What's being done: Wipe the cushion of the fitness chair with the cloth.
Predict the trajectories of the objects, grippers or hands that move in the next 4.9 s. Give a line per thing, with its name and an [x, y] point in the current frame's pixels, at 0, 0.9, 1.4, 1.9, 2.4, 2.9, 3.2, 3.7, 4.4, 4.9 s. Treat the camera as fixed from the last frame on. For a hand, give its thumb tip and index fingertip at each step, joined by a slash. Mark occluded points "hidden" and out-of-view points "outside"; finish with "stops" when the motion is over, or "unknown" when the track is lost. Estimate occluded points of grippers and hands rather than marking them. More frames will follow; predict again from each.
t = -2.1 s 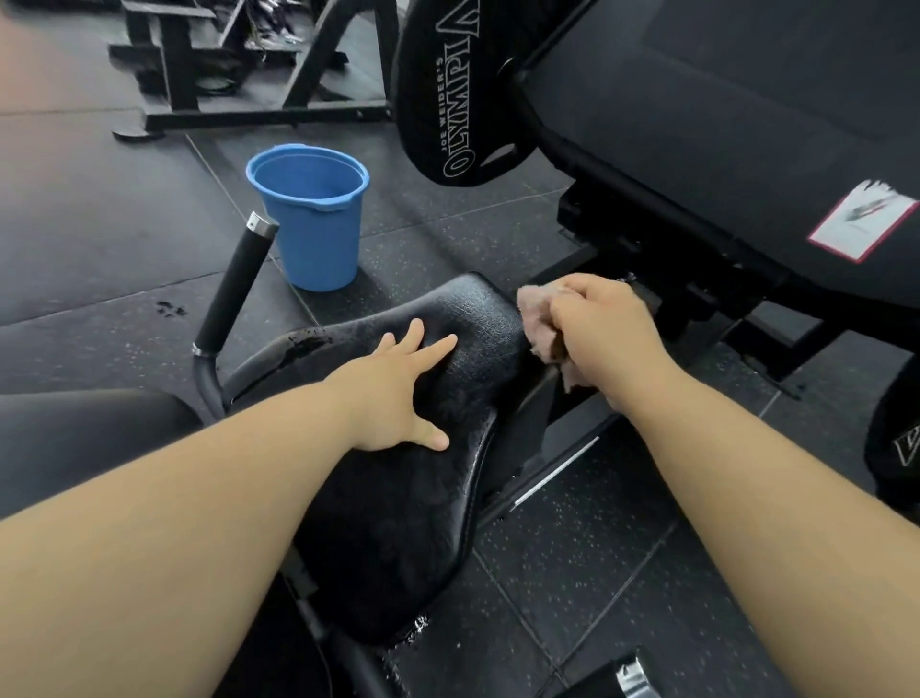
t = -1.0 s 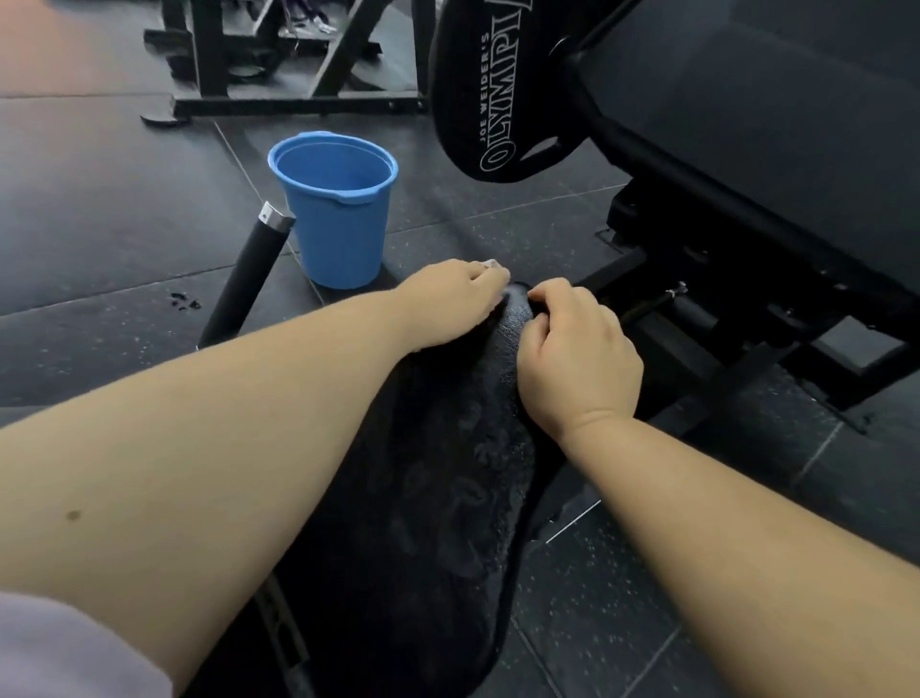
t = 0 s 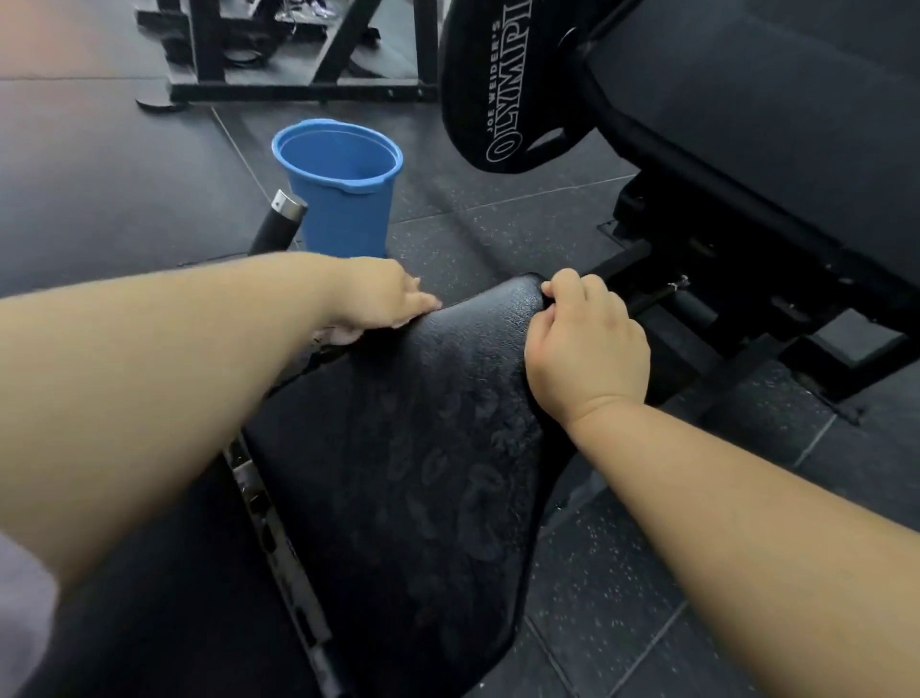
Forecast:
pink striped cloth: [342, 334] [310, 376] [267, 341] [255, 375] [241, 411] [261, 406] [245, 435] [239, 410] [373, 355] [408, 344]
left hand: [435, 304]/[390, 328] [300, 393]/[324, 354] [235, 375]/[248, 351] [359, 304]/[378, 318] [240, 400]/[240, 405] [284, 330]/[281, 391] [246, 356]/[243, 344] [287, 322]/[255, 390] [410, 286]/[394, 307] [431, 291]/[463, 299]
right hand: [553, 307]/[552, 297] [487, 322]/[481, 295] [467, 327]/[459, 311] [436, 343]/[441, 327] [416, 353]/[426, 351] [414, 351]/[426, 345] [415, 351]/[427, 344] [415, 351]/[428, 347] [511, 328]/[506, 308] [533, 336]/[527, 305]

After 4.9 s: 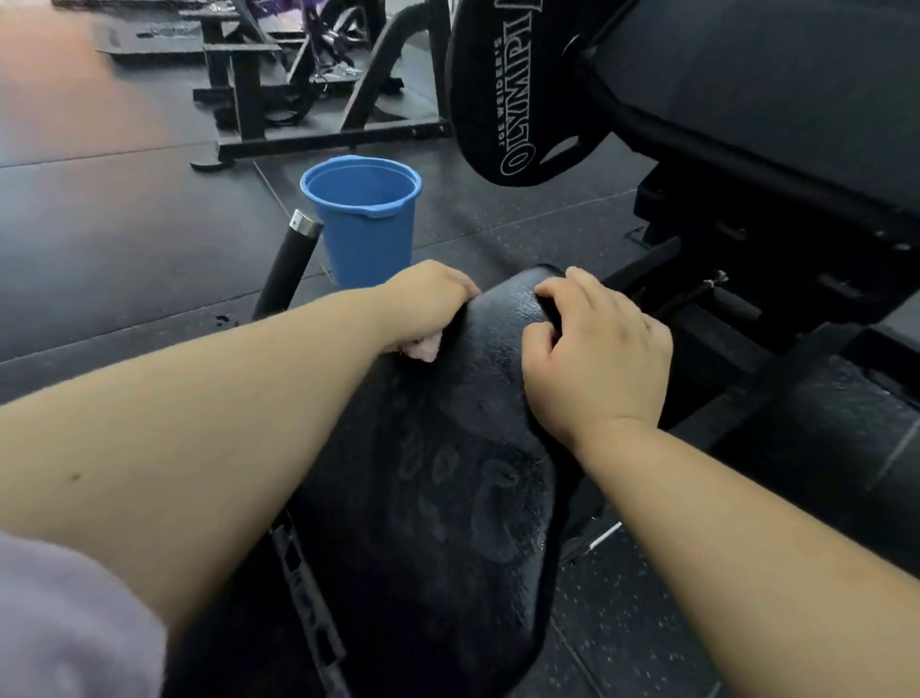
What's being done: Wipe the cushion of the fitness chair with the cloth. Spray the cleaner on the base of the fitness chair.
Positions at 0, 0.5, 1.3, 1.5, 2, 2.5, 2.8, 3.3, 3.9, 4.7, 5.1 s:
pink striped cloth: [423, 347] [465, 311] [440, 469] [484, 426] outside outside hidden hidden hidden hidden hidden
left hand: [442, 291]/[476, 299] [474, 249]/[499, 258] [408, 548]/[454, 484] [476, 436]/[494, 373] outside outside outside unknown
right hand: [545, 324]/[539, 296] [549, 324]/[544, 298] [556, 337]/[544, 309] [645, 361]/[624, 326] outside outside outside unknown

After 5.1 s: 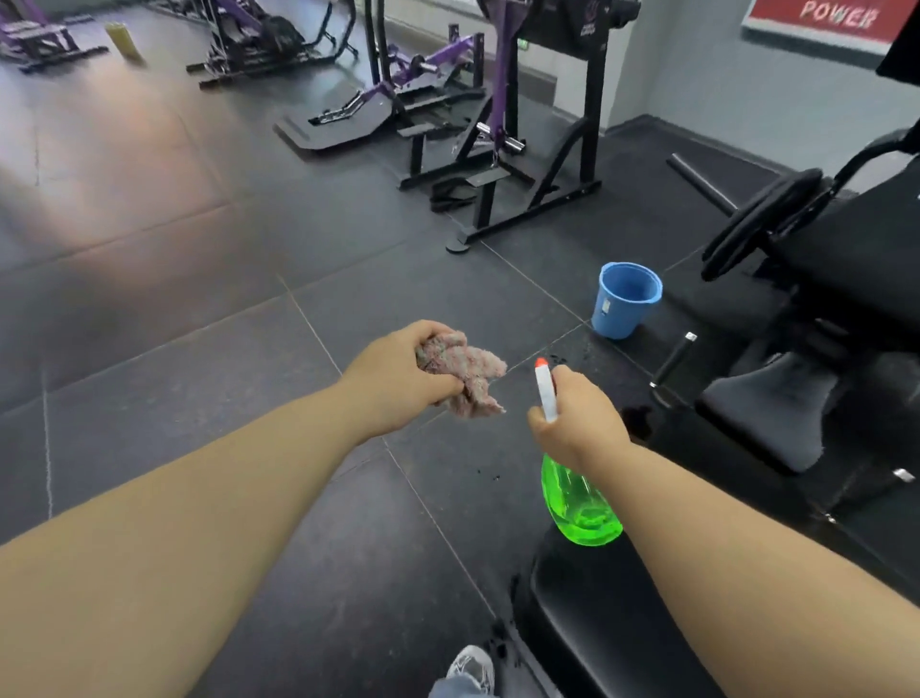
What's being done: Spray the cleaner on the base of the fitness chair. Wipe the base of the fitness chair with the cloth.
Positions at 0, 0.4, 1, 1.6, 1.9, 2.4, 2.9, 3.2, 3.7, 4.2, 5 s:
pink striped cloth: [463, 371] [479, 258] [632, 234] [659, 288] [634, 367] [613, 397] [614, 398] [624, 378] [623, 375] [617, 397] [628, 441]
green spray bottle: [578, 486] [548, 327] [641, 286] [640, 311] [606, 386] [605, 433] [595, 426] [618, 395] [616, 394] [605, 421] [615, 456]
left hand: [461, 384]/[467, 342] [472, 265]/[486, 240] [625, 234]/[645, 225] [653, 286]/[673, 285] [630, 365]/[643, 366] [608, 395]/[621, 397] [610, 396]/[623, 397] [619, 377]/[632, 376] [618, 374]/[632, 371] [614, 395]/[625, 394] [622, 437]/[630, 434]
right hand: [539, 401]/[557, 398] [552, 301]/[565, 298] [658, 296]/[667, 301] [659, 331]/[664, 332] [619, 393]/[622, 396] [630, 437]/[628, 436] [613, 427]/[613, 426] [638, 390]/[637, 391] [642, 392]/[640, 394] [622, 427]/[628, 435] [605, 459]/[618, 481]

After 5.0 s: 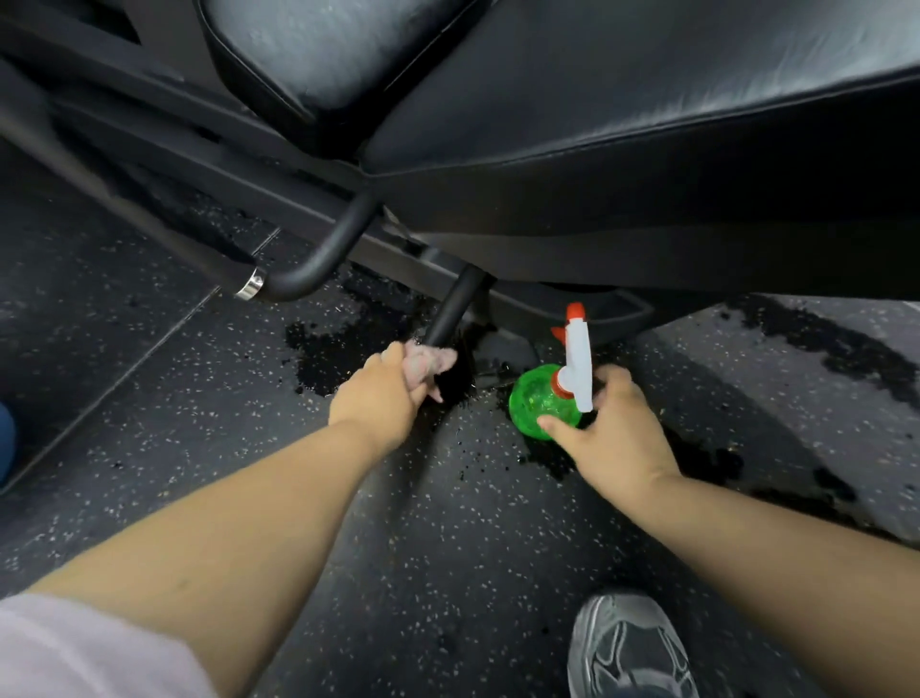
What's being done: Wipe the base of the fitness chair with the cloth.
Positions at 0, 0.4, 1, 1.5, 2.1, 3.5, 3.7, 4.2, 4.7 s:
pink striped cloth: [427, 366] [460, 316] [412, 368] [436, 297] [449, 350] [434, 386] [363, 395] outside [21, 83]
green spray bottle: [553, 391] [517, 395] stops
left hand: [422, 380]/[401, 361] [459, 334]/[446, 283] [392, 409]/[423, 346] [392, 396]/[398, 381] [392, 395]/[398, 386] [394, 379]/[404, 376] [363, 389]/[360, 394] outside outside
right hand: [541, 420]/[586, 377] [481, 483]/[494, 460] [386, 329]/[373, 357] [448, 320]/[434, 291] [461, 328]/[454, 342] [450, 347]/[443, 328] [393, 352]/[367, 331] [39, 57]/outside [136, 160]/[82, 94]

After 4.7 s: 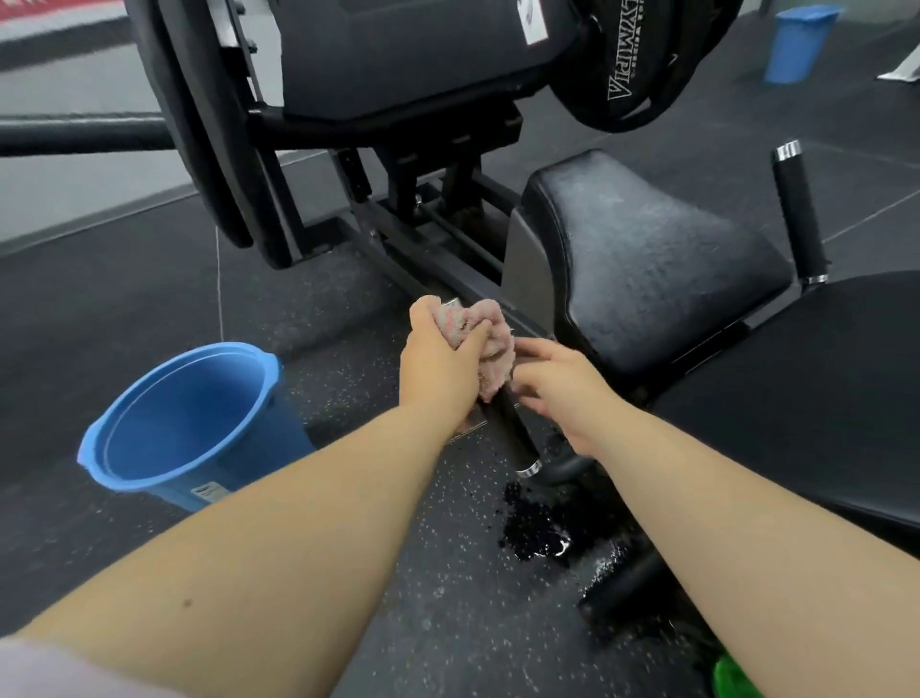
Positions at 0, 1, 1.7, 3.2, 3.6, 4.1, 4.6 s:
pink striped cloth: [477, 343] [470, 338] [539, 481] [483, 322] [534, 429] [441, 394] [509, 394]
left hand: [483, 320]/[444, 300] [456, 343]/[465, 298] [525, 486]/[498, 421] [445, 315]/[448, 293] [438, 326]/[438, 291] [448, 378]/[450, 398] [465, 370]/[515, 378]
right hand: [509, 387]/[495, 346] [496, 434]/[480, 415] [538, 360]/[508, 384] [500, 329]/[471, 303] [550, 430]/[531, 434] [510, 356]/[481, 349] [584, 416]/[555, 406]

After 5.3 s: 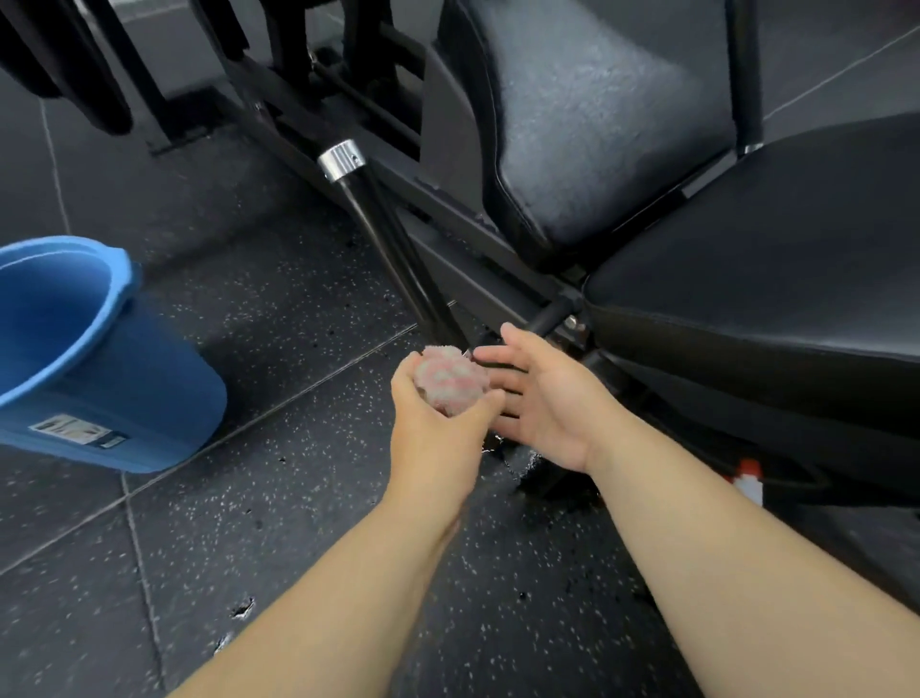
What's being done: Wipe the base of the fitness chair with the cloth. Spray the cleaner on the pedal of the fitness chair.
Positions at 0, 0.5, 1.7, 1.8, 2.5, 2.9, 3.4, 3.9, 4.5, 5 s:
pink striped cloth: [450, 380] [511, 350] [503, 345] [478, 368] [486, 361] [488, 408] [498, 400] [486, 380] [603, 523] [634, 550]
left hand: [491, 391]/[448, 355] [454, 332]/[438, 328] [436, 274]/[421, 286] [435, 274]/[419, 286] [434, 273]/[421, 286] [432, 282]/[421, 288] [516, 411]/[507, 401] [480, 396]/[491, 368] [603, 505]/[605, 526] [647, 550]/[665, 550]
right hand: [499, 333]/[473, 360] [531, 353]/[520, 335] [499, 323]/[492, 339] [477, 341]/[464, 357] [510, 315]/[478, 336] [494, 366]/[471, 395] [510, 372]/[464, 389] [558, 396]/[535, 414] [614, 563]/[591, 579] [683, 556]/[766, 490]

